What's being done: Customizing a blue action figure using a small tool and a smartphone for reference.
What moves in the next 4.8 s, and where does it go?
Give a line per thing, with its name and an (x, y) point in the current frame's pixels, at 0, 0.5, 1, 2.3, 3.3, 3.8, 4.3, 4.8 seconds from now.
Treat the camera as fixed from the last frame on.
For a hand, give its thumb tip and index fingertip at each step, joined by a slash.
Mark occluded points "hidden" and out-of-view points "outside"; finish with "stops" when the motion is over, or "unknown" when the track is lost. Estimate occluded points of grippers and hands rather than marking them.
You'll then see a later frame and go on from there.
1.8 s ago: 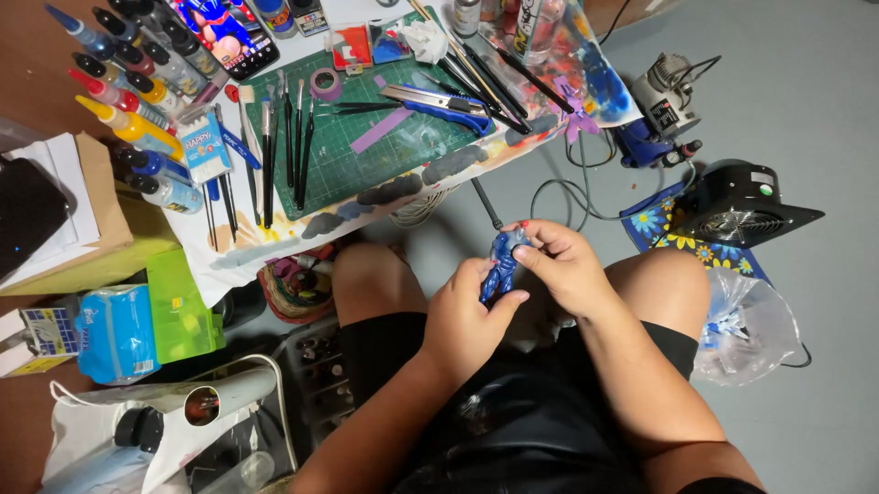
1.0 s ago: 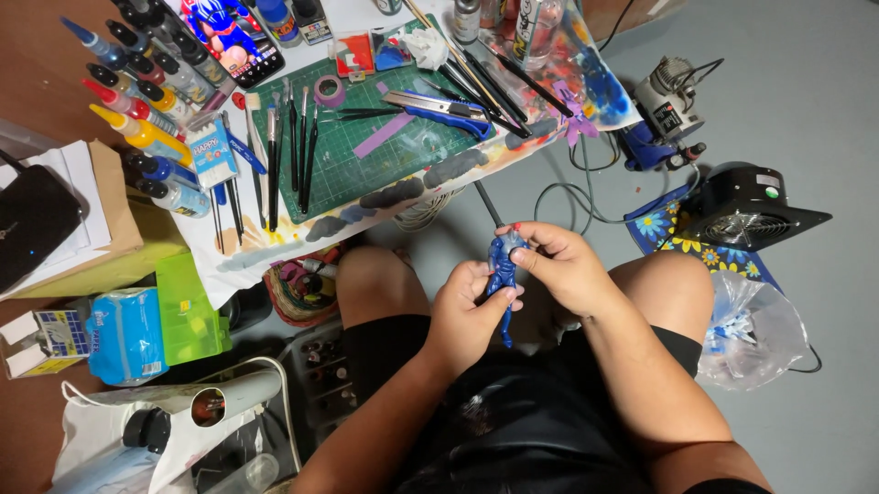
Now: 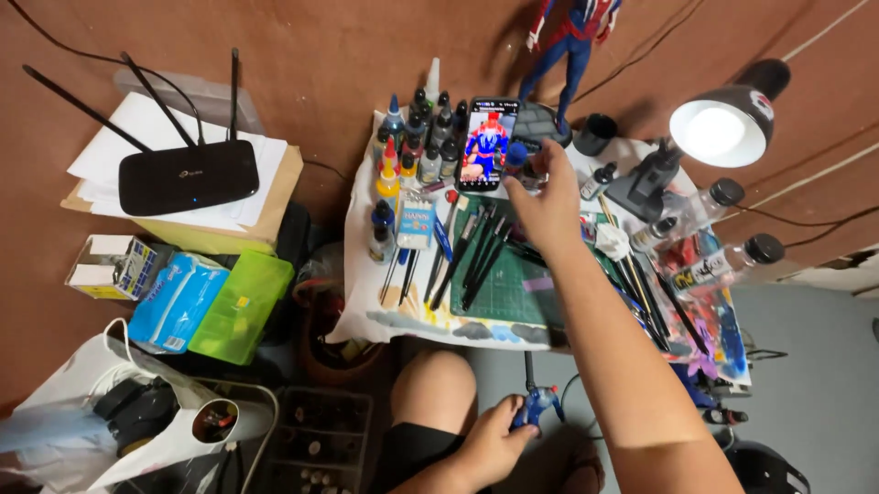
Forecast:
left hand: (535, 428)/(522, 420) (542, 413)/(534, 414) stops
right hand: (509, 180)/(543, 141) (487, 154)/(518, 106) (487, 156)/(521, 111) (508, 165)/(518, 120) (506, 166)/(516, 125) (505, 162)/(514, 127) (502, 163)/(515, 127) (498, 164)/(516, 124)

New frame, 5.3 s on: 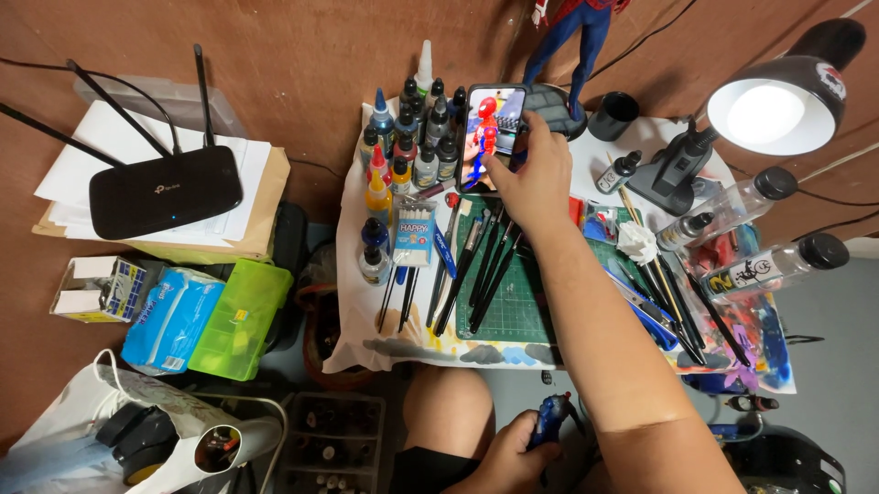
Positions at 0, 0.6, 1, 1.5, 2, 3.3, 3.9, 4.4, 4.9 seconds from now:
blue action figure: (548, 420) (548, 419) (548, 418) (549, 417) (548, 416) (548, 414) (547, 410) (540, 416) (594, 461)
left hand: (556, 446)/(556, 433) (557, 446)/(557, 430) (557, 445)/(554, 433) (555, 445)/(554, 432) (556, 443)/(554, 430) (555, 443)/(553, 429) (559, 442)/(550, 430) (548, 438)/(546, 426) outside/(609, 468)
right hand: (488, 160)/(522, 115) (496, 158)/(523, 115) (504, 159)/(522, 116) (502, 163)/(521, 115) (490, 159)/(524, 115) (504, 163)/(522, 114) (538, 126)/(552, 97) (667, 263)/(677, 232) outside/(688, 492)

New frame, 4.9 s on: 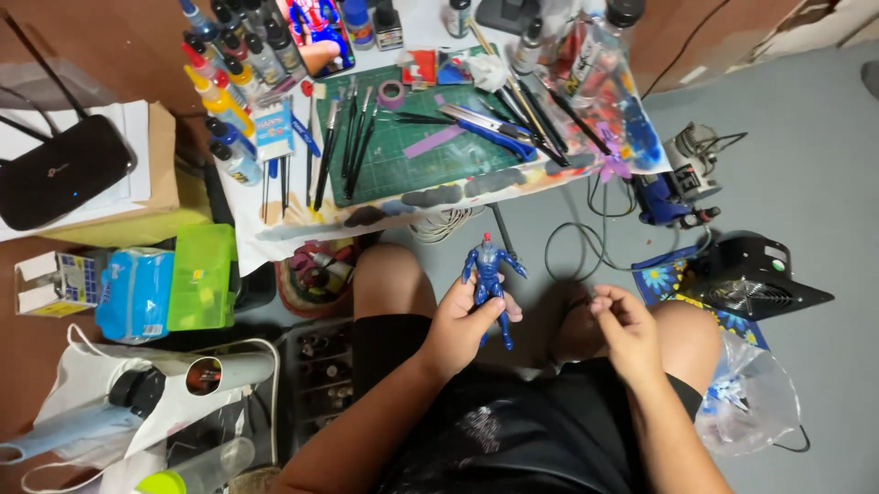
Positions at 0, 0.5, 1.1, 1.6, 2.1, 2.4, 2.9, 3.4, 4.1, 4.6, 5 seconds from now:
blue action figure: (488, 279) (510, 293) (509, 298) (515, 302) (521, 311) (519, 309) (511, 300) (504, 288) (531, 304) (533, 327) (542, 343)
left hand: (502, 301)/(502, 280) (527, 319)/(524, 297) (525, 326)/(522, 311) (535, 334)/(535, 313) (534, 338)/(536, 320) (532, 337)/(534, 324) (524, 326)/(526, 309) (517, 312)/(520, 295) (529, 328)/(541, 313) (522, 339)/(549, 338) (534, 351)/(555, 349)
right hand: (598, 306)/(598, 289) (560, 320)/(555, 304) (559, 322)/(554, 306) (561, 320)/(556, 304) (566, 318)/(561, 302) (567, 321)/(560, 304) (558, 325)/(553, 308) (546, 336)/(537, 322) (607, 307)/(607, 300) (614, 306)/(614, 302) (585, 335)/(583, 322)

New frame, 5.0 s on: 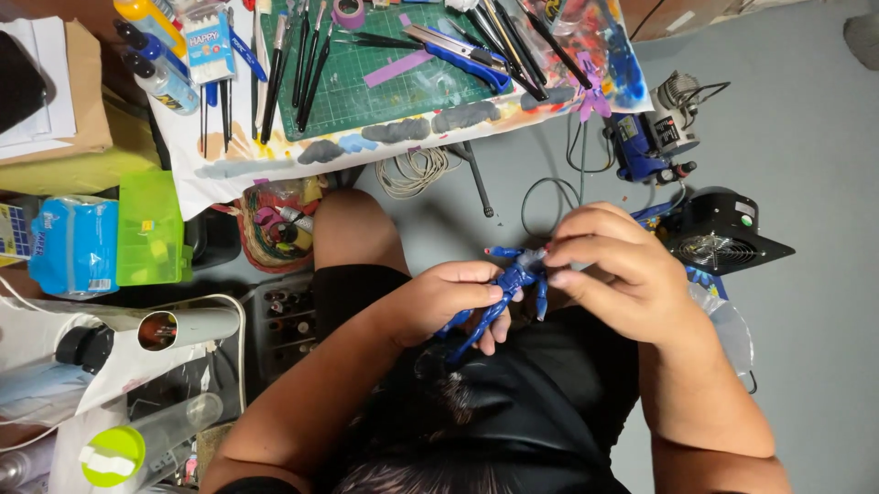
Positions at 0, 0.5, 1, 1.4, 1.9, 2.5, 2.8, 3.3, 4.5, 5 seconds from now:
blue action figure: (507, 285) (495, 278) (485, 273) (482, 274) (484, 291) (481, 302) (482, 302) (484, 286) (359, 226) (442, 245)
dark metal tweezers: (389, 43) (389, 43) (389, 43) (389, 43) (389, 43) (389, 43) (389, 43) (389, 43) (401, 36) (639, 205)
left hand: (499, 295)/(521, 295) (494, 276)/(505, 281) (496, 266)/(496, 281) (493, 262)/(497, 276) (492, 286)/(499, 296) (491, 297)/(507, 304) (492, 296)/(507, 303) (485, 285)/(501, 289) (350, 234)/(376, 240) (437, 256)/(457, 259)
right hand: (551, 274)/(550, 260) (517, 302)/(533, 215) (507, 282)/(509, 263) (515, 277)/(508, 253) (506, 290)/(503, 275) (499, 300)/(499, 296) (498, 300)/(501, 295) (528, 324)/(525, 265) (427, 46)/(404, 24) (635, 229)/(642, 182)

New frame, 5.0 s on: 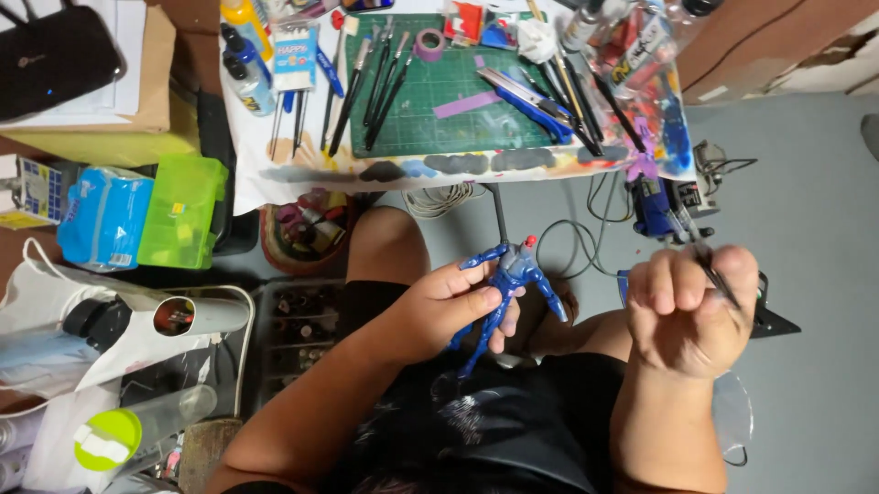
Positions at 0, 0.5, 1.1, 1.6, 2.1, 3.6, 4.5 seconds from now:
blue action figure: (505, 284) (563, 324) (564, 325) (562, 323) (561, 323) (562, 328) (552, 317)
dark metal tweezers: (717, 281) (706, 350) (680, 349) (680, 346) (674, 341) (669, 329) (599, 393)
left hand: (500, 295)/(517, 300) (563, 333)/(569, 339) (561, 332)/(567, 342) (559, 330)/(566, 339) (557, 331)/(563, 339) (556, 337)/(567, 341) (546, 332)/(559, 325)
right hand: (710, 302)/(728, 262) (698, 361)/(677, 334) (654, 349)/(646, 336) (656, 349)/(643, 333) (649, 344)/(636, 331) (644, 325)/(633, 328) (587, 363)/(570, 330)

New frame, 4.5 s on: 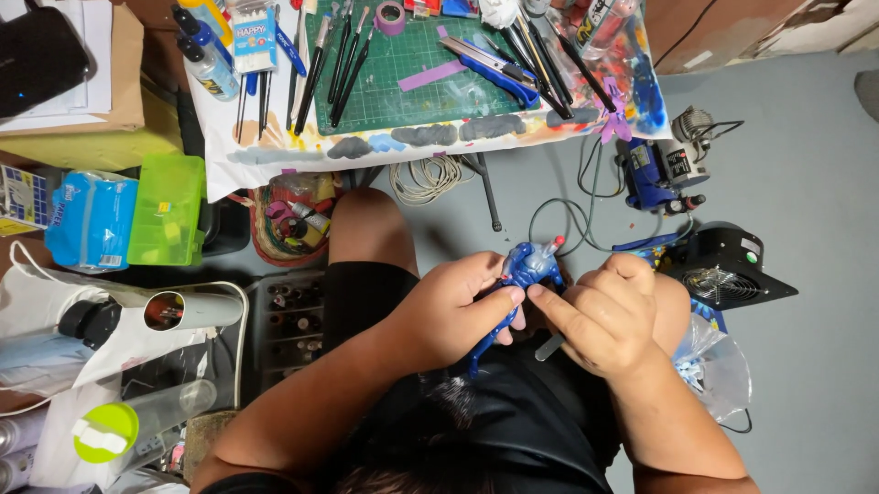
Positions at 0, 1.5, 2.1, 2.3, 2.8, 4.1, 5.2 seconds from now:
blue action figure: (516, 279) (511, 283) (504, 289) (505, 288) (504, 288) (504, 277) (515, 254)
dark metal tweezers: (554, 343) (550, 327) (536, 317) (537, 318) (533, 318) (628, 278) (550, 323)
left hand: (510, 292)/(526, 287) (512, 284)/(523, 295) (515, 283)/(522, 296) (516, 284)/(524, 295) (513, 286)/(524, 295) (499, 279)/(514, 292) (504, 267)/(522, 254)
right hand: (549, 319)/(534, 289) (535, 301)/(538, 288) (530, 293)/(531, 286) (536, 293)/(530, 286) (535, 291)/(526, 285) (588, 264)/(582, 255) (528, 296)/(534, 261)

